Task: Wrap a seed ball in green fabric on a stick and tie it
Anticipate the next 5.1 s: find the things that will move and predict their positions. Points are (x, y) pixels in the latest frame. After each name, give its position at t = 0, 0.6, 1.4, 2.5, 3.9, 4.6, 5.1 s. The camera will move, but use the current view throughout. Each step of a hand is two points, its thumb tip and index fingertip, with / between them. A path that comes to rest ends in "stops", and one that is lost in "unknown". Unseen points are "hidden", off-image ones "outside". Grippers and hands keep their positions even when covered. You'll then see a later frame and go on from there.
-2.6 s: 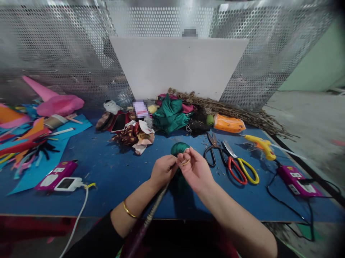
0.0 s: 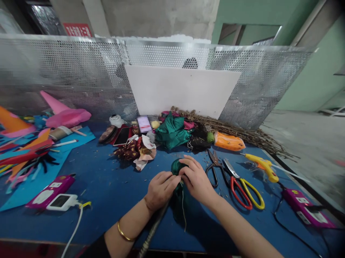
green fabric-wrapped ball on a stick: (178, 171) (178, 171) (181, 175) (183, 173) (173, 173) (196, 144) (213, 128)
pale twine: (183, 200) (182, 188) (192, 181) (184, 176) (173, 200) (194, 176) (195, 149)
left hand: (177, 183)/(182, 180) (176, 182)/(180, 179) (178, 181)/(180, 183) (173, 166)/(170, 170) (164, 185)/(165, 183) (183, 169)/(182, 172) (169, 139)/(169, 152)
right hand: (185, 175)/(179, 176) (187, 178)/(183, 179) (203, 183)/(210, 192) (198, 163)/(203, 175) (203, 210)/(201, 207) (194, 141)/(201, 132) (213, 123)/(221, 117)

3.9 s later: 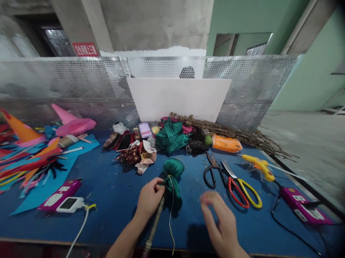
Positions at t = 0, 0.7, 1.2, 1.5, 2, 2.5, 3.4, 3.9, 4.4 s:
green fabric-wrapped ball on a stick: (172, 175) (192, 146) (207, 131) (188, 138) (178, 147) (180, 152) (183, 155) (179, 152) (180, 153)
pale twine: (172, 201) (190, 176) (191, 151) (186, 147) (177, 157) (179, 163) (183, 169) (187, 164) (186, 159)
left hand: (164, 186)/(165, 185) (181, 170)/(180, 173) (166, 142)/(167, 154) (184, 143)/(185, 139) (177, 150)/(177, 152) (181, 156)/(179, 155) (185, 159)/(181, 157) (182, 155)/(178, 157) (182, 154)/(179, 157)
right hand: (199, 207)/(198, 205) (189, 143)/(197, 135) (206, 127)/(214, 121) (186, 138)/(192, 128) (188, 139)/(187, 134) (182, 159)/(183, 162) (183, 164)/(184, 170) (190, 158)/(192, 162) (185, 164)/(189, 160)

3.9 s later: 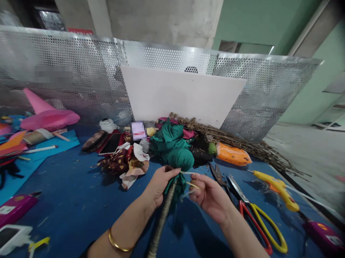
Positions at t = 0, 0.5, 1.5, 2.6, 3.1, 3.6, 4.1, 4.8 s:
green fabric-wrapped ball on a stick: (180, 166) (181, 167) (187, 168) (186, 172) stops
pale twine: (190, 184) (189, 176) (185, 173) hidden hidden hidden hidden hidden
left hand: (183, 170)/(178, 172) (184, 170)/(179, 173) (183, 172)/(185, 172) (185, 176)/(184, 176) (188, 173)/(187, 171) (183, 173)/(183, 173) (184, 174)/(183, 176) (185, 174)/(183, 175)
right hand: (195, 177)/(197, 182) (187, 184)/(193, 178) (195, 176)/(193, 178) (187, 183)/(189, 190) (191, 178)/(200, 190) (191, 180)/(190, 175) (187, 181)/(187, 179) (190, 180)/(187, 181)

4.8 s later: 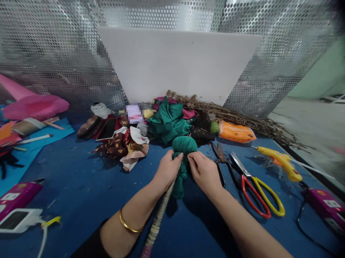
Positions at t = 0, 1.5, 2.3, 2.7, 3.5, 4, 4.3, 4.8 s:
left hand: (185, 154)/(183, 155) (191, 151)/(192, 152) (183, 149)/(186, 152) (192, 164)/(190, 157) (188, 166)/(189, 161) (188, 168)/(190, 156) (190, 161)/(188, 153) (188, 155)/(190, 150)
right hand: (190, 158)/(187, 160) (193, 157)/(200, 166) (189, 162)/(187, 161) (194, 157)/(192, 161) (192, 163)/(193, 168) (189, 163)/(194, 173) (194, 157)/(197, 166) (196, 156)/(197, 153)

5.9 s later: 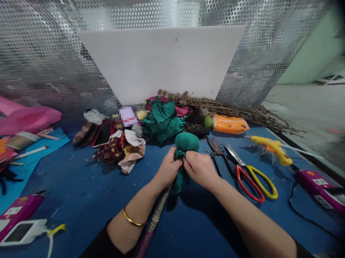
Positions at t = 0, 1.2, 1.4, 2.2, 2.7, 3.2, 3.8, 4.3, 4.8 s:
left hand: (183, 161)/(184, 155) (185, 158)/(180, 163) (187, 159)/(184, 162) (183, 155)/(180, 159) (181, 153)/(180, 157) (178, 153)/(180, 157) (181, 162)/(177, 153) (178, 152)/(178, 154) (177, 151)/(177, 154)
right hand: (184, 158)/(187, 164) (181, 164)/(182, 167) (182, 165)/(183, 167) (183, 160)/(184, 164) (184, 158)/(182, 156) (186, 158)/(184, 153) (188, 154)/(185, 156) (188, 153)/(185, 156) (188, 155)/(186, 153)

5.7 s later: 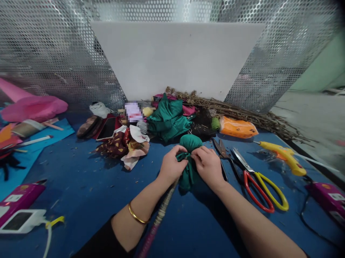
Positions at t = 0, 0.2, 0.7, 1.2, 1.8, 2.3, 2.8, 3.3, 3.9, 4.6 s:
left hand: (186, 161)/(187, 153) (187, 161)/(183, 152) (186, 162)/(190, 154) (185, 163)/(187, 156) (183, 158)/(187, 156) (182, 151)/(182, 153) (187, 154)/(189, 157) (181, 150)/(181, 154) (182, 149)/(182, 153) (185, 152)/(185, 155)
right hand: (195, 154)/(192, 159) (194, 156)/(192, 160) (194, 159)/(191, 159) (189, 160)/(192, 168) (192, 158)/(193, 162) (193, 158)/(194, 161) (191, 157)/(193, 160) (193, 158)/(196, 165) (193, 153)/(195, 160) (189, 156)/(189, 161)

